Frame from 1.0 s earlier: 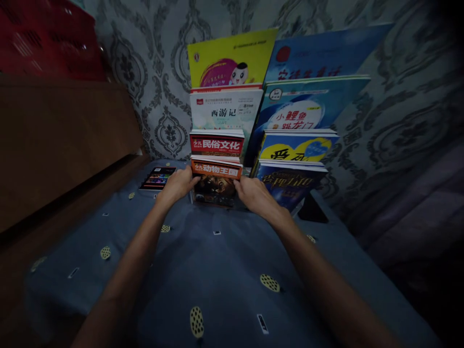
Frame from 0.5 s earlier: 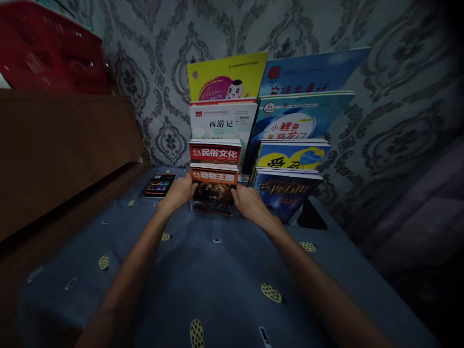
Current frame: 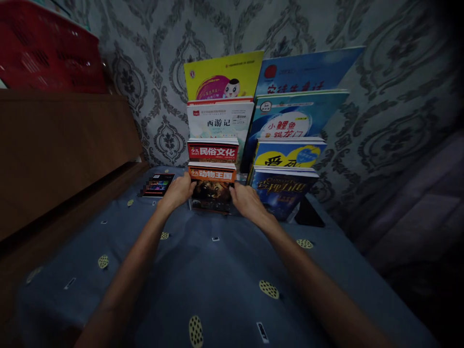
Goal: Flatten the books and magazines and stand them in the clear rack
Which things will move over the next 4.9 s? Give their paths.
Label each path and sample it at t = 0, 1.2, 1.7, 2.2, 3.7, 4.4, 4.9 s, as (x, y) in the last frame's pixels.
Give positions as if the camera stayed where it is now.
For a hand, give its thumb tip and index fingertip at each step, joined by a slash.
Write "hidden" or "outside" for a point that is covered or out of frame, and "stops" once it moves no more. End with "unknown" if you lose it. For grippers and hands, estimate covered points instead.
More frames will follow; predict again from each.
black book with colorful pictures: (157, 186) (156, 185) (159, 187) (157, 187) (159, 217) (186, 261) (233, 270)
left hand: (193, 183)/(190, 180) (169, 194)/(163, 191) (164, 195)/(161, 196) (164, 193)/(159, 192) (157, 211)/(158, 203) (189, 246)/(182, 233) (224, 245)/(218, 238)
right hand: (231, 188)/(232, 192) (207, 230)/(202, 239) unknown

